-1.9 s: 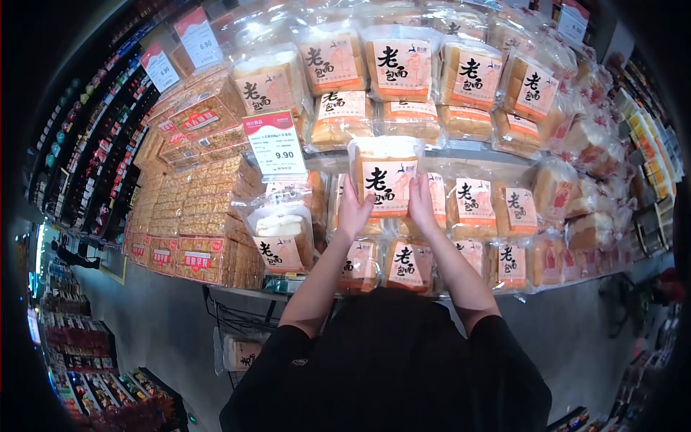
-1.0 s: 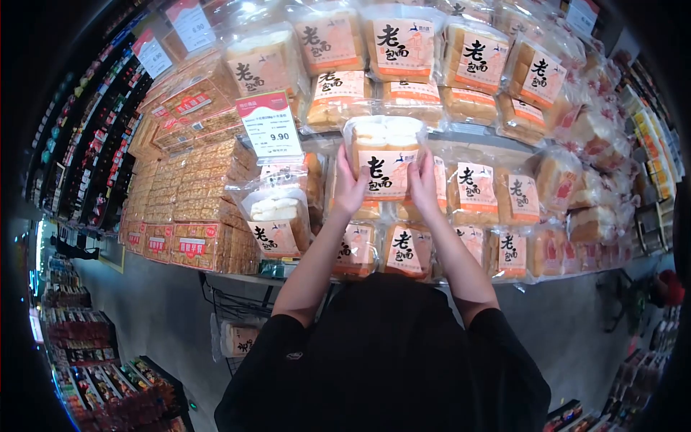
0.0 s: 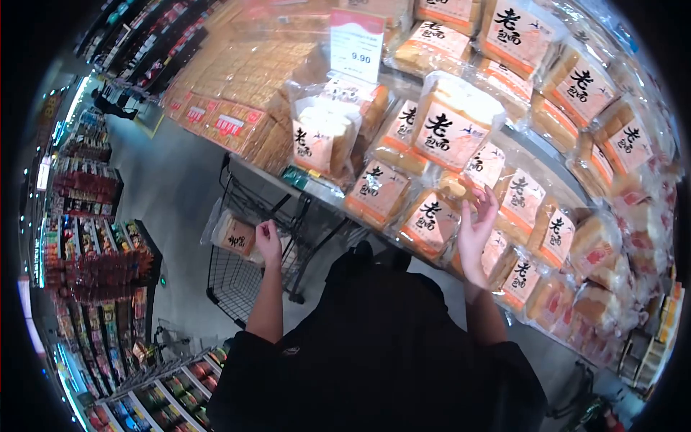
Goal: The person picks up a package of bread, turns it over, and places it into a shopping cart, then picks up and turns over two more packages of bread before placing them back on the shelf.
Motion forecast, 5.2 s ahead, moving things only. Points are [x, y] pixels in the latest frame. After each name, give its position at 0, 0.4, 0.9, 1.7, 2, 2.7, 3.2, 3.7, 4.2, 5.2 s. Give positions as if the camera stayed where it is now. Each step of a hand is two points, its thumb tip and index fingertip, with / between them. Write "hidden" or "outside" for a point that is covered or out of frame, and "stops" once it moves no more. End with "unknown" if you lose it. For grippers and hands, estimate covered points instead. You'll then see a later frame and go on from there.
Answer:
bread package with orange label: [235, 234] [235, 234] [235, 234] [235, 234] [235, 234] [235, 234] [235, 234] [282, 266] [283, 271] [437, 292]
bread package with orange label: hidden [281, 250] [282, 258] [312, 281] [323, 280] [332, 279] stops
left hand: [270, 221]/[272, 224] [287, 258]/[280, 259] [290, 269]/[284, 269] [320, 299]/[322, 294] [332, 297]/[333, 293] [346, 295]/[344, 291] [306, 279]/[300, 275] [258, 248]/[249, 245] [261, 260]/[255, 263] [445, 336]/[441, 339]
right hand: [466, 203]/[486, 188] [415, 254]/[431, 237] [366, 319]/[384, 303] [380, 329]/[397, 313] [398, 331]/[414, 314] [433, 330]/[448, 311] [411, 318]/[422, 300] [393, 316]/[406, 300] [405, 305]/[418, 287] [436, 348]/[476, 285]

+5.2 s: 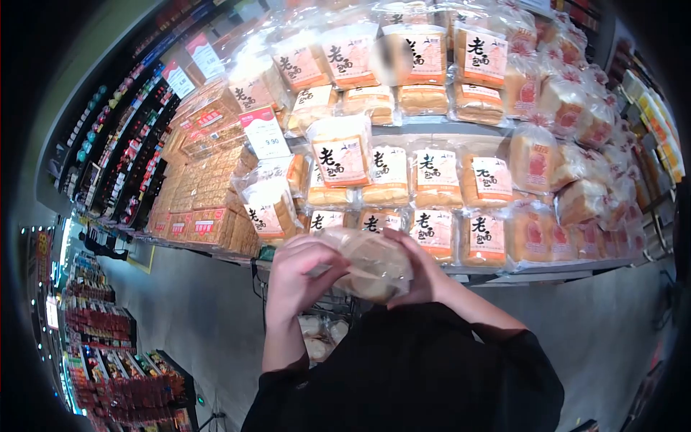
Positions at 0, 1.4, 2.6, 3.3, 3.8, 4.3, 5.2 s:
bread package with orange label: [374, 266] [423, 230] [419, 146] stops
left hand: [349, 268]/[338, 265] [398, 242]/[391, 220] [405, 197]/[386, 170] [421, 191]/[394, 159] [395, 192]/[385, 173] [358, 184]/[340, 160] [317, 215]/[305, 200]
right hand: [387, 306]/[385, 236] [449, 228]/[451, 215] [435, 150]/[448, 131] [432, 145]/[442, 132] [430, 148]/[452, 128] [425, 148]/[446, 131] [424, 181]/[426, 176]

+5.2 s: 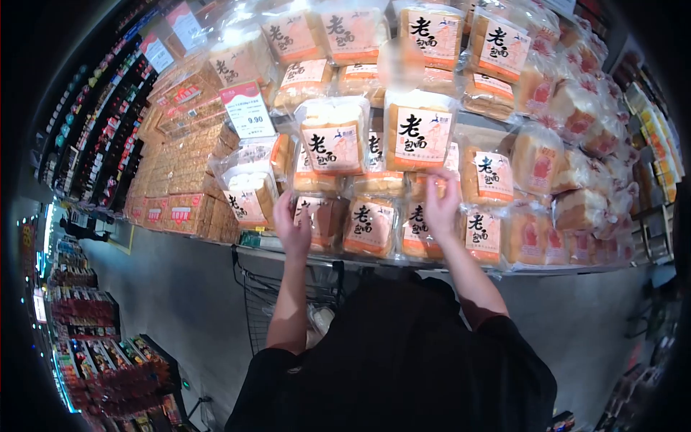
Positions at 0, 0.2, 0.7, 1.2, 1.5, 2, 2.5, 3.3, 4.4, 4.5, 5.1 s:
bread package with orange label: hidden [301, 336] [301, 336] [303, 336] [303, 335] [294, 335] [275, 331] [373, 209] [422, 242] [424, 241] [452, 239]
left hand: [305, 208]/[292, 191] [256, 260]/[264, 262] [296, 329]/[293, 333] [296, 334]/[300, 344] [305, 333]/[305, 342] [287, 338]/[287, 341] [230, 347]/[234, 343] [298, 285]/[301, 284] [414, 226]/[444, 219] [417, 229]/[451, 222] [452, 222]/[477, 231]
right hand: [429, 179]/[431, 173] [368, 246]/[370, 246] [339, 306]/[329, 298] [344, 309]/[338, 301] [342, 310]/[335, 302] [341, 311]/[336, 303] [344, 309]/[338, 300] [357, 274]/[385, 198] [457, 296]/[496, 247] [468, 298]/[507, 249] [508, 281]/[537, 243]

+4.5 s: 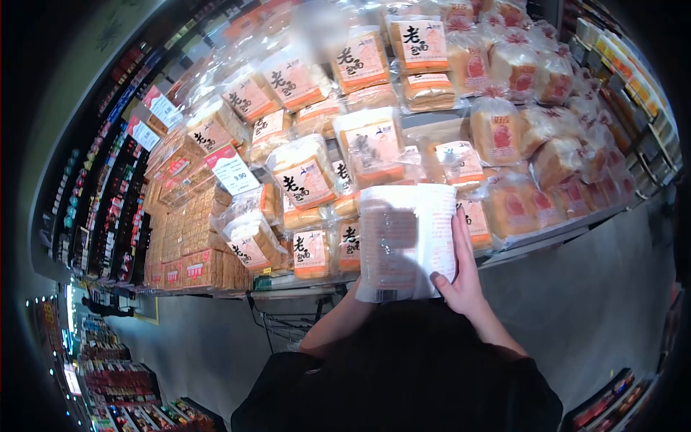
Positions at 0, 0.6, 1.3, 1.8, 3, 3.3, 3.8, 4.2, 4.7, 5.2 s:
bread package with orange label: [407, 242] [449, 227] [437, 219] [439, 219] [438, 212] [433, 215] [429, 214] [417, 203] stops
left hand: [376, 227]/[406, 213] [417, 215]/[447, 216] [405, 214]/[430, 210] [421, 221]/[429, 216] [405, 215]/[427, 207] [407, 215]/[427, 206] [414, 213]/[426, 210] [392, 218]/[405, 209] [410, 210]/[415, 200] [415, 216]/[418, 206]
right hand: [432, 272]/[459, 217] [477, 248]/[499, 204] [469, 237]/[478, 196] [470, 237]/[479, 196] [469, 226]/[475, 189] unknown

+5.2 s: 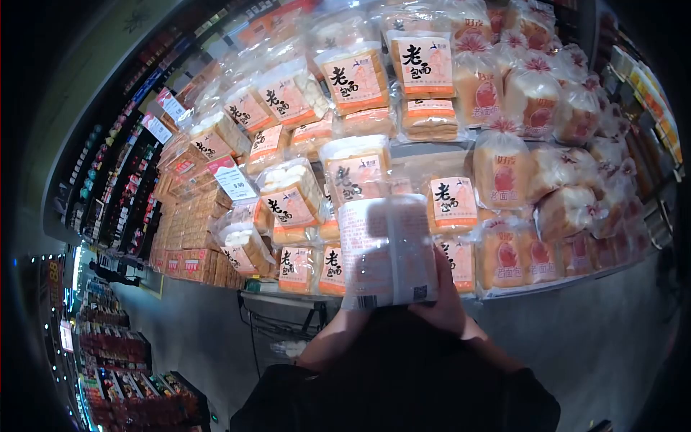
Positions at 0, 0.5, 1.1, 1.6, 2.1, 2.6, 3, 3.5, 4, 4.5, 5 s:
bread package with orange label: [387, 252] [387, 250] [392, 246] [389, 245] [389, 241] [388, 230] [386, 240] [388, 227] [388, 218] [439, 212] [440, 178]
left hand: [384, 261]/[391, 249] [380, 257]/[389, 245] [374, 249]/[387, 241] [371, 245]/[385, 239] [364, 240]/[383, 233] [360, 231]/[380, 223] [356, 229]/[377, 221] [355, 218]/[380, 209] [354, 211]/[385, 200] [422, 238]/[400, 198] [441, 223]/[420, 178]

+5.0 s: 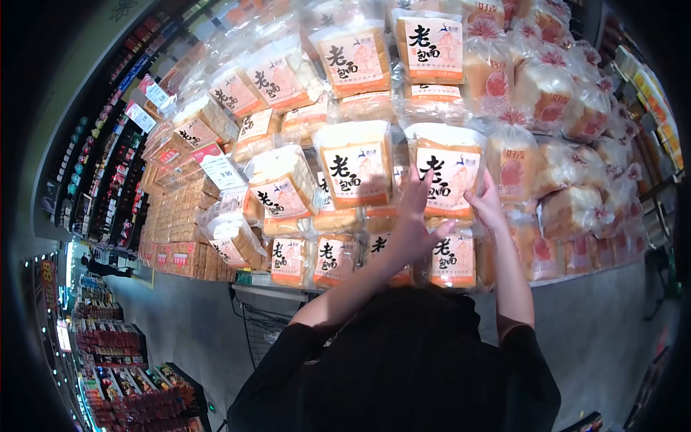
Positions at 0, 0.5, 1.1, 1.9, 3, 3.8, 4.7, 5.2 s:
bread package with orange label: hidden hidden hidden hidden [306, 347] [318, 347] [305, 354] [269, 363]
left hand: [448, 222]/[428, 173] [438, 207]/[424, 167] [438, 206]/[423, 167] [387, 270]/[389, 269] [311, 344]/[312, 343] [327, 357]/[324, 356] [300, 362]/[301, 361] [258, 371]/[259, 370]
right hand: [462, 191]/[471, 161] [453, 179]/[471, 153] [448, 182]/[480, 153] [440, 220]/[457, 194] [337, 341]/[336, 337] [340, 365]/[340, 359] [325, 349]/[325, 343] [316, 345]/[316, 338]

